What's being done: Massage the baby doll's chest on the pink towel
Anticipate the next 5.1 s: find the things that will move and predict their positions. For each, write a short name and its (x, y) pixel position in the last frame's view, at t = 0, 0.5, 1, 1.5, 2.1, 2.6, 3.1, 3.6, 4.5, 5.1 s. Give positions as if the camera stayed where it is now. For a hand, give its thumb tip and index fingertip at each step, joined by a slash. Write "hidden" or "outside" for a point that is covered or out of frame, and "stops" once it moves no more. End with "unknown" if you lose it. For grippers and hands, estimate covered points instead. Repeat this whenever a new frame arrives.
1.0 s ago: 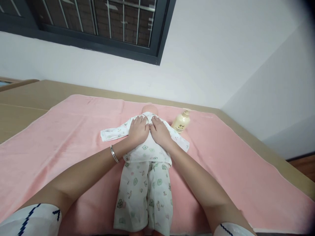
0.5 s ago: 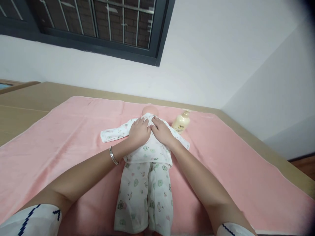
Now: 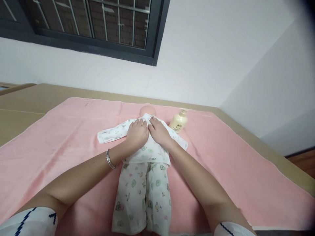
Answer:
left hand: (146, 127)/(145, 121) (143, 123)/(144, 120) (141, 122)/(144, 119) (142, 122)/(143, 118) (141, 121)/(143, 118) (156, 131)/(155, 124) (167, 97)/(175, 104) (158, 107)/(172, 112) (160, 133)/(166, 118) (170, 143)/(169, 120)
right hand: (150, 124)/(147, 121) (147, 126)/(146, 120) (145, 128)/(144, 121) (151, 121)/(151, 111) (148, 124)/(146, 116) (171, 114)/(168, 106) (181, 115)/(178, 109) (173, 111)/(177, 105) (162, 150)/(168, 113) (163, 131)/(164, 108)

